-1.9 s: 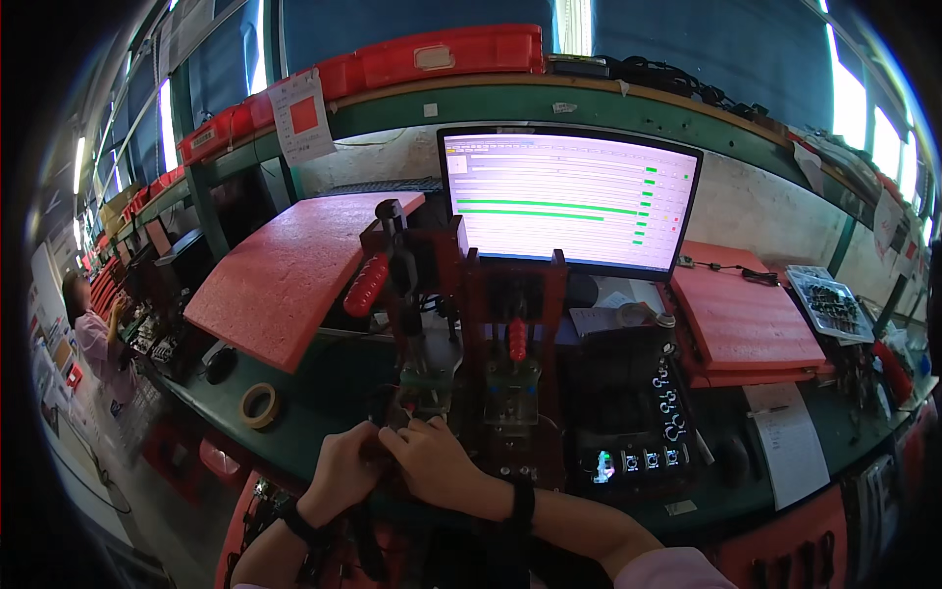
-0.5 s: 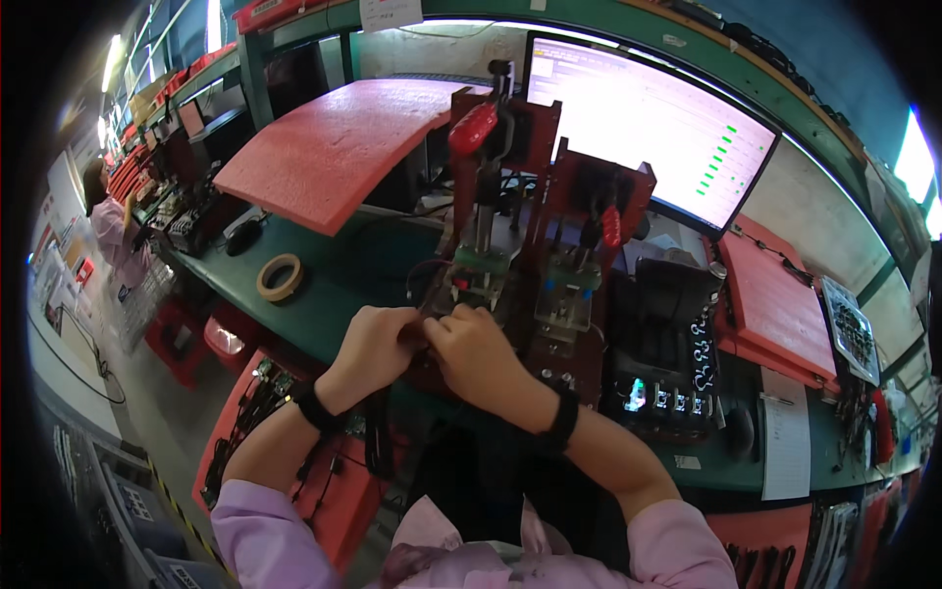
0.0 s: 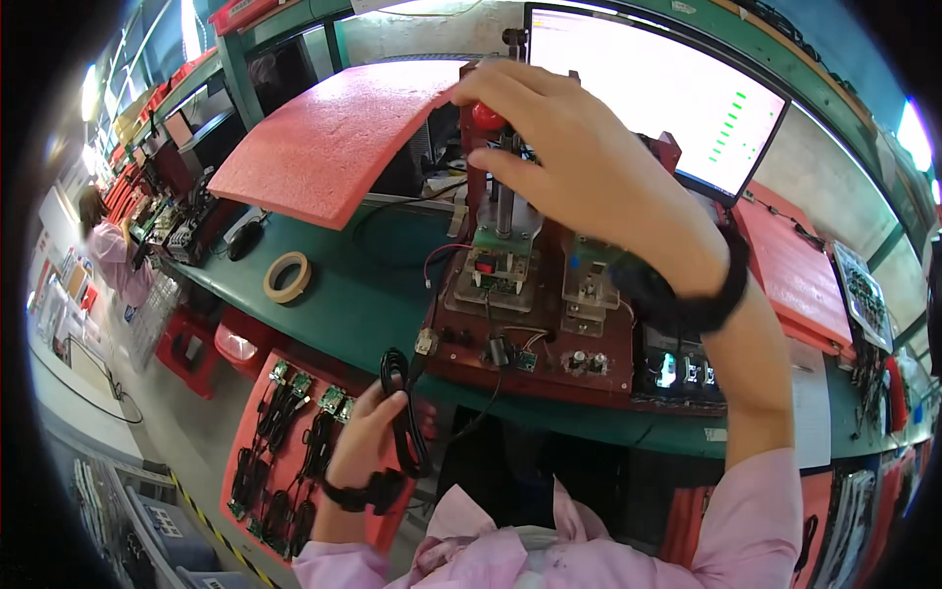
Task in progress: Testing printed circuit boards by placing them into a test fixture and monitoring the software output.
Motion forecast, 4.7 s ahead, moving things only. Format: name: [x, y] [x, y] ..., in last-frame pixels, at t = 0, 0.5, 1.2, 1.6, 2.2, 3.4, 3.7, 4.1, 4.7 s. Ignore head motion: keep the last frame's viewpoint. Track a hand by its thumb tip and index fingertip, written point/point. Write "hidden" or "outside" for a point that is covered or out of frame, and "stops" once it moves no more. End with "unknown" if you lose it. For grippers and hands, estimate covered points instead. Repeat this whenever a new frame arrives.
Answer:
coiled black USB cable: [403, 414] [398, 432] [396, 421] [399, 414] [396, 413] [400, 416] [403, 415] [403, 420] [401, 424]
toggle clamp lever with red handle: [487, 113] [487, 32] [479, 117] [479, 111] [478, 103] stops
left hand: [400, 392]/[407, 381] [400, 411]/[408, 407] [403, 398]/[405, 399] [403, 386]/[404, 391] [392, 376]/[381, 354] [433, 329]/[423, 317] stops
right hand: [489, 136]/[477, 88] outside/[450, 20] [429, 128]/[461, 130] [427, 159]/[447, 146] [451, 334]/[451, 323] [447, 340]/[438, 309] stops

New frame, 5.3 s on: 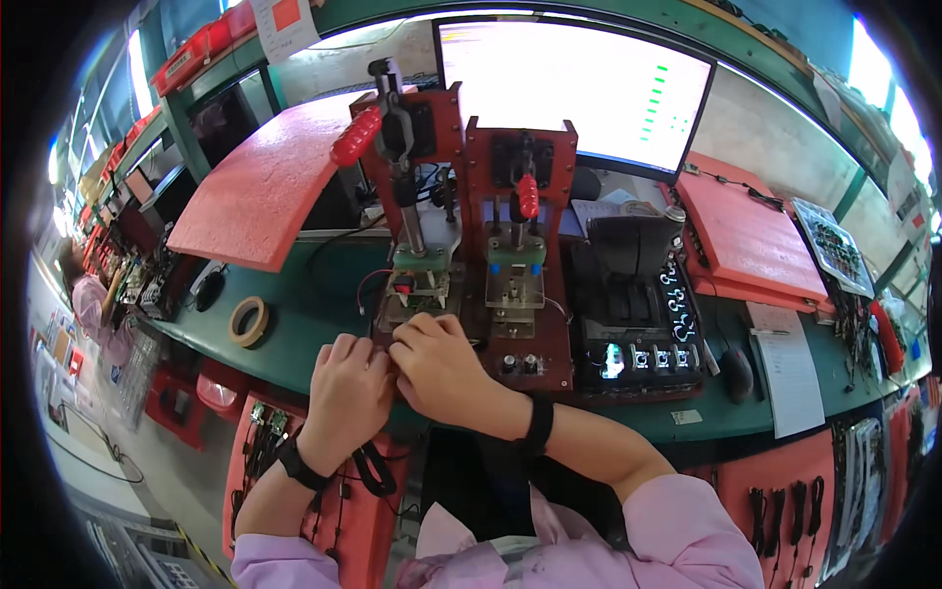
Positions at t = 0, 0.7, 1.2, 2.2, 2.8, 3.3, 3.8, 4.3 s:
coiled black USB cable: [369, 461] [354, 436] stops
left hand: [387, 382]/[383, 355] [420, 424]/[414, 395] [404, 419]/[402, 395] [408, 426]/[413, 399] [411, 432]/[413, 397] [383, 472]/[380, 412] [357, 334]/[362, 335] [371, 329]/[374, 332]
right hand: [401, 377]/[404, 363] [445, 370]/[429, 362] [444, 392]/[431, 377] [452, 369]/[449, 361] [449, 377]/[439, 366] [470, 415]/[446, 382] [496, 418]/[470, 380] [518, 381]/[507, 361]

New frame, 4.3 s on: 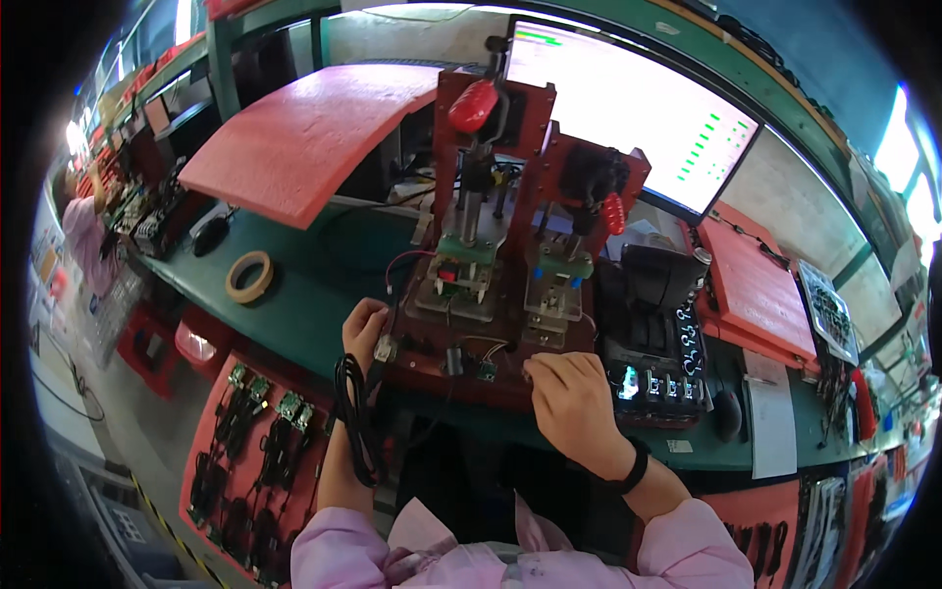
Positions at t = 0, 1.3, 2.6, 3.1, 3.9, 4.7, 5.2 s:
left hand: [384, 309]/[387, 312] [389, 307]/[392, 309] [360, 305]/[369, 311] [353, 303]/[360, 311] [352, 303]/[362, 312] [360, 307]/[364, 310] [362, 307]/[367, 311]
right hand: [539, 388]/[533, 367] [573, 379]/[565, 366] [606, 369]/[617, 365] [614, 380]/[615, 371] [651, 384]/[656, 379] [686, 393]/[691, 389] [694, 372]/[690, 364]

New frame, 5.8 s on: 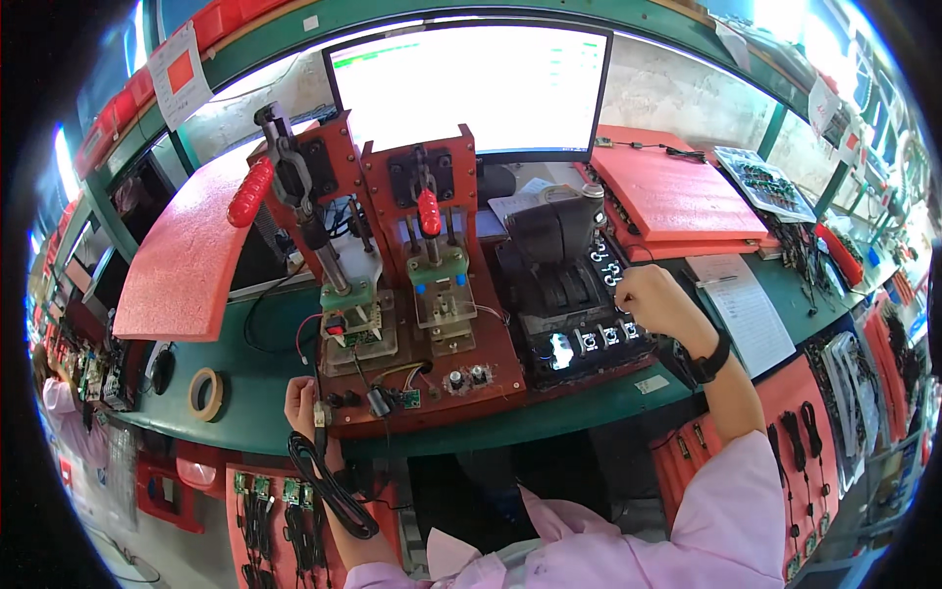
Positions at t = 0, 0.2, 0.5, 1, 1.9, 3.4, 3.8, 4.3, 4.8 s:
right hand: [627, 301]/[626, 301] [635, 296]/[627, 294] [627, 288]/[634, 288] [628, 289]/[627, 283] [605, 261]/[612, 259] [531, 290]/[554, 238] [546, 236]/[559, 206] [522, 231]/[529, 204] [499, 209]/[525, 217]

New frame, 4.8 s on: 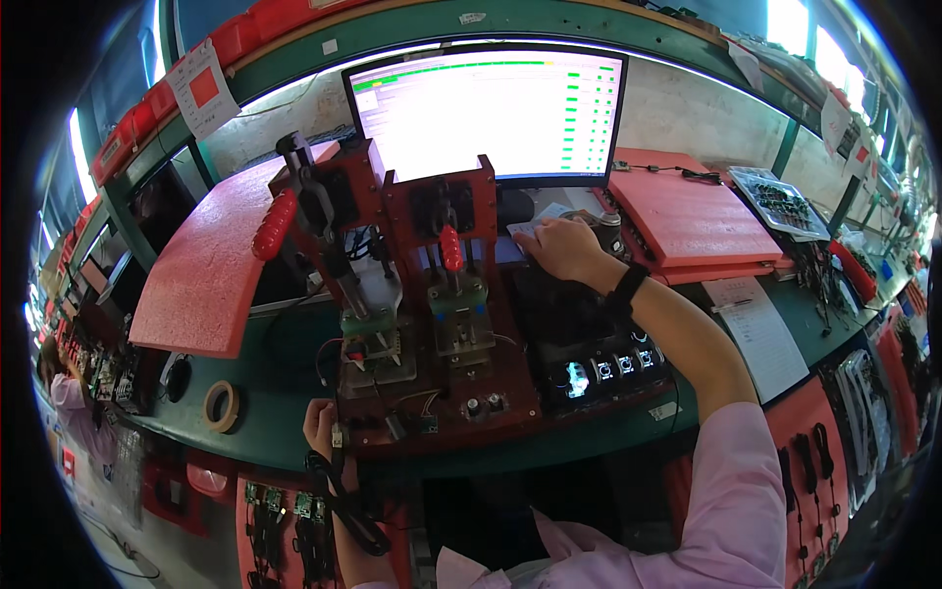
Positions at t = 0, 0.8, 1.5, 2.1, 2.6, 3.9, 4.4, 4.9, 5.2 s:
right hand: [516, 236]/[542, 243] [510, 251]/[531, 243] [509, 248]/[530, 242] [511, 241]/[531, 243] [511, 241]/[529, 242] [701, 362]/[708, 337] stops

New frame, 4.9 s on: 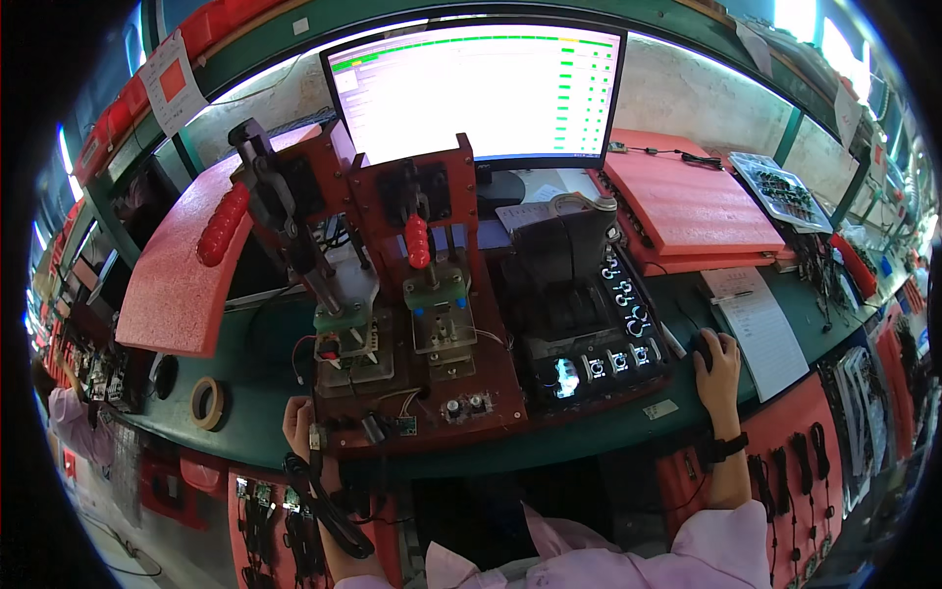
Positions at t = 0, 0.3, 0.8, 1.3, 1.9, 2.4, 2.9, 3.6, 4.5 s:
left hand: [303, 401]/[311, 405] [300, 404]/[310, 407] [302, 404]/[311, 406] [303, 402]/[311, 405] [308, 401]/[313, 405] [304, 402]/[310, 406] [304, 401]/[310, 403] [304, 401]/[309, 405] [318, 420]/[326, 419]

